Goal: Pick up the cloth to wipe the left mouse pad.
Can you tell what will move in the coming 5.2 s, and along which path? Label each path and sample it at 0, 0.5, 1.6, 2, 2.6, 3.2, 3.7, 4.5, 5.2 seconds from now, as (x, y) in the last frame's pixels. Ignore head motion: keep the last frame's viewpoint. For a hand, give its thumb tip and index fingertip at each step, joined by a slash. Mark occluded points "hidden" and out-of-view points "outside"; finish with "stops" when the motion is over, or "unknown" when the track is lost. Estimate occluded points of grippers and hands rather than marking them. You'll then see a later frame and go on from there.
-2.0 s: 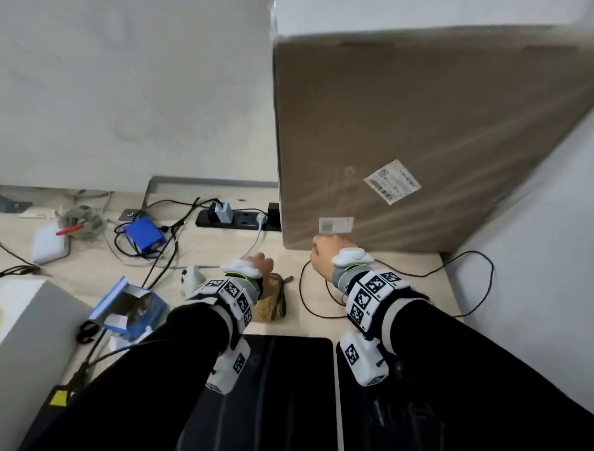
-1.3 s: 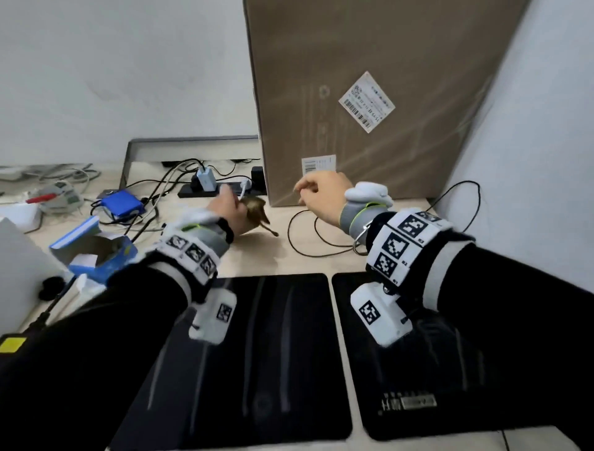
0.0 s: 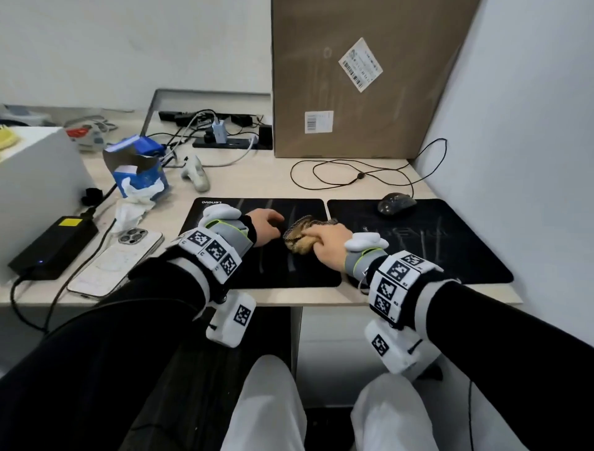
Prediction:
tan knitted cloth: (302, 235) (285, 216) (280, 241) (271, 236) (249, 242) (257, 258) (257, 199) (267, 267) (232, 197)
left hand: (277, 235)/(282, 222) (266, 237)/(266, 211) (240, 238)/(239, 219) (239, 241)/(240, 215) (228, 236)/(232, 220) (230, 239)/(228, 213) (229, 240)/(227, 217) (225, 238)/(226, 213) (206, 231)/(197, 206)
right hand: (315, 241)/(300, 232) (293, 222)/(289, 217) (293, 247)/(280, 241) (281, 245)/(274, 241) (262, 247)/(242, 235) (271, 267)/(249, 255) (266, 213)/(255, 199) (281, 283)/(258, 265) (240, 209)/(229, 196)

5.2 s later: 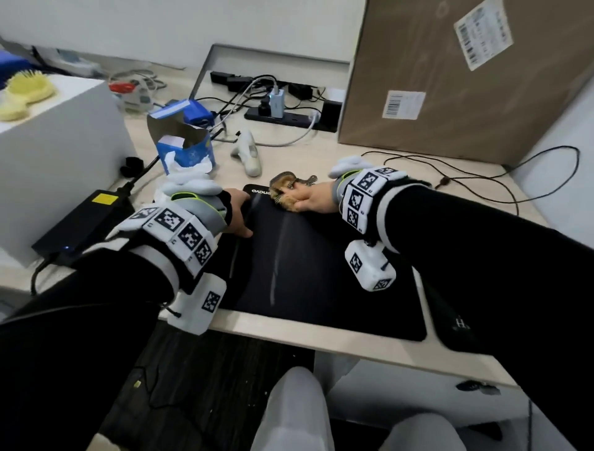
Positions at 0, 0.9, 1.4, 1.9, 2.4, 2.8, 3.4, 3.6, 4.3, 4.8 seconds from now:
tan knitted cloth: (287, 189) (265, 267) (275, 190) (251, 276) (296, 297) (197, 270) (237, 261) (211, 246) (249, 233) (262, 226)
left hand: (253, 228)/(244, 194) (220, 238)/(232, 203) (222, 236)/(234, 196) (226, 238)/(234, 200) (220, 239)/(229, 216) (198, 213)/(230, 215) (207, 225)/(230, 192) (196, 225)/(234, 197) (203, 220)/(233, 205) (227, 229)/(222, 193)
right hand: (295, 206)/(283, 186) (289, 282)/(260, 261) (283, 202)/(272, 183) (272, 284)/(241, 268) (317, 302)/(278, 293) (216, 274)/(193, 259) (256, 263)/(226, 251) (229, 247)/(207, 236) (267, 239)/(243, 226) (279, 236)/(256, 222)

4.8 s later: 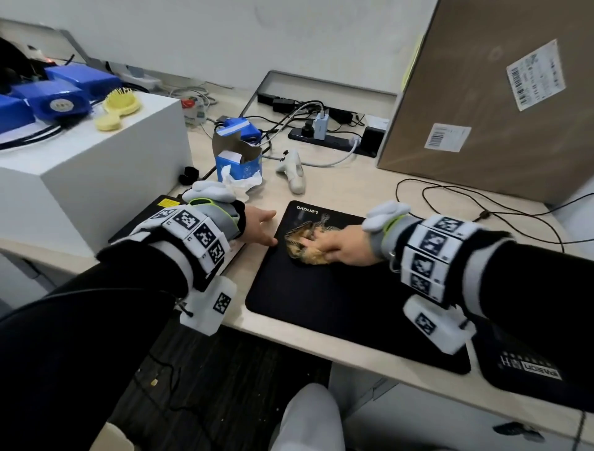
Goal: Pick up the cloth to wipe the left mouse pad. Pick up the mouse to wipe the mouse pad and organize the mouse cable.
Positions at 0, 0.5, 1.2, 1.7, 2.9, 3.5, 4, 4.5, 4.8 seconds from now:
tan knitted cloth: (308, 243) (295, 212) (393, 251) (300, 224) (349, 257) (562, 286) outside outside outside
black wired mouse: (546, 265) (546, 265) (546, 265) (546, 265) (546, 265) (546, 265) (546, 265) (555, 263) (521, 239)
left hand: (275, 242)/(271, 208) (277, 257)/(279, 206) (276, 257)/(279, 200) (274, 256)/(276, 201) (277, 254)/(277, 206) (396, 245)/(381, 219) (556, 288)/(511, 243) (553, 284)/(513, 263) (501, 257)/(494, 220)
right hand: (325, 254)/(302, 238) (306, 217)/(294, 203) (406, 271)/(389, 244) (307, 242)/(297, 221) (363, 271)/(345, 245) (576, 273)/(561, 256) outside outside outside

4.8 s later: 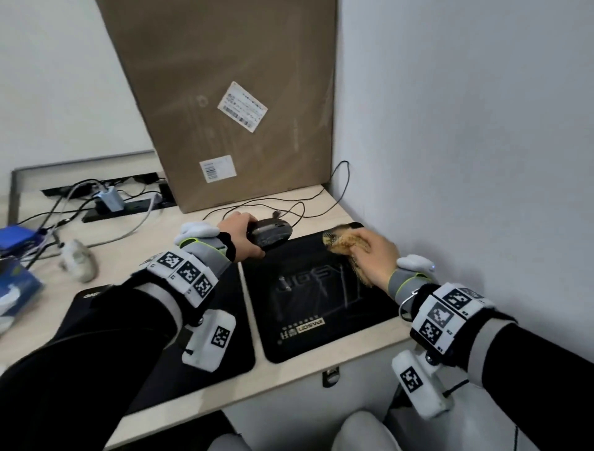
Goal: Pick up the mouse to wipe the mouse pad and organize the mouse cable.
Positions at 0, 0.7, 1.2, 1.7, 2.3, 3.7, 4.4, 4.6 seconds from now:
tan knitted cloth: (345, 246) (215, 265) (251, 240) (246, 269) (252, 246) (323, 222) (300, 233) (334, 228)
black wired mouse: (270, 232) (165, 272) (136, 281) (155, 310) (155, 322) stops
left hand: (264, 252)/(253, 224) (162, 298)/(162, 255) (131, 305)/(131, 261) (145, 330)/(147, 287) (189, 266)/(192, 278) (172, 245)/(183, 246) (230, 231)/(237, 239) (187, 242)/(196, 252)
right hand: (354, 246)/(343, 236) (212, 274)/(208, 252) (262, 245)/(257, 239) (252, 269)/(242, 264) (263, 250)/(257, 245) (334, 225)/(319, 215) (315, 238)/(299, 224) (344, 231)/(329, 216)

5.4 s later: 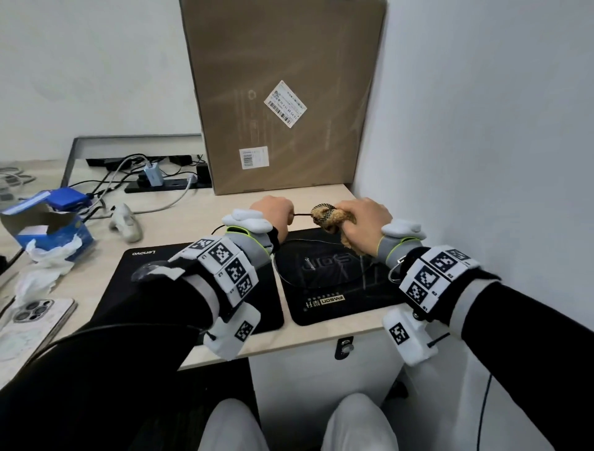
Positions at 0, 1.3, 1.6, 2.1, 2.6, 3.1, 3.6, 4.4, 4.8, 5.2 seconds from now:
tan knitted cloth: (331, 219) (339, 219) (351, 216) (314, 206) (351, 219) (325, 221) (340, 223) (328, 217) (352, 231) (349, 237)
left hand: (280, 217)/(286, 218) (242, 217)/(254, 219) (204, 227)/(213, 236) (296, 207)/(294, 210) (207, 211)/(216, 219) (292, 217)/(292, 210) (262, 205)/(259, 219) (309, 209)/(301, 212) (239, 202)/(246, 215) (231, 220)/(239, 231)
right hand: (347, 223)/(334, 217) (355, 223)/(339, 212) (365, 220)/(349, 208) (328, 210)/(308, 203) (367, 225)/(348, 213) (342, 224)/(323, 216) (353, 224)/(336, 216) (331, 214)/(321, 207) (352, 227)/(349, 225) (344, 230)/(343, 233)

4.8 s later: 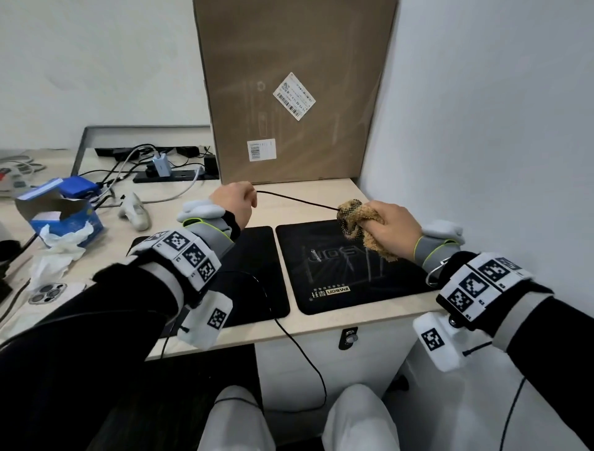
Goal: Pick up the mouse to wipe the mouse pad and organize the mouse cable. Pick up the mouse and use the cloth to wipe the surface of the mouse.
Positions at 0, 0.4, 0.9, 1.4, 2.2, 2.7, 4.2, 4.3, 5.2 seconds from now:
tan knitted cloth: (359, 223) (356, 229) (347, 223) (345, 234) (364, 221) (332, 234) (272, 233) (277, 223) (199, 198)
black wired mouse: (164, 261) (164, 261) (164, 261) (164, 261) (164, 261) (164, 261) (180, 264) (179, 264) (191, 223)
left hand: (247, 192)/(254, 205) (240, 210)/(246, 221) (325, 216)/(320, 212) (309, 216)/(312, 229) (264, 215)/(273, 226) (288, 214)/(295, 226) (171, 280)/(185, 247) (174, 283)/(186, 248) (186, 194)/(212, 206)
right hand: (359, 219)/(356, 217) (351, 222)/(350, 225) (339, 212)/(337, 215) (336, 229)/(332, 230) (361, 214)/(355, 210) (322, 214)/(312, 227) (264, 229)/(270, 232) (267, 220)/(273, 222) (206, 216)/(201, 203)

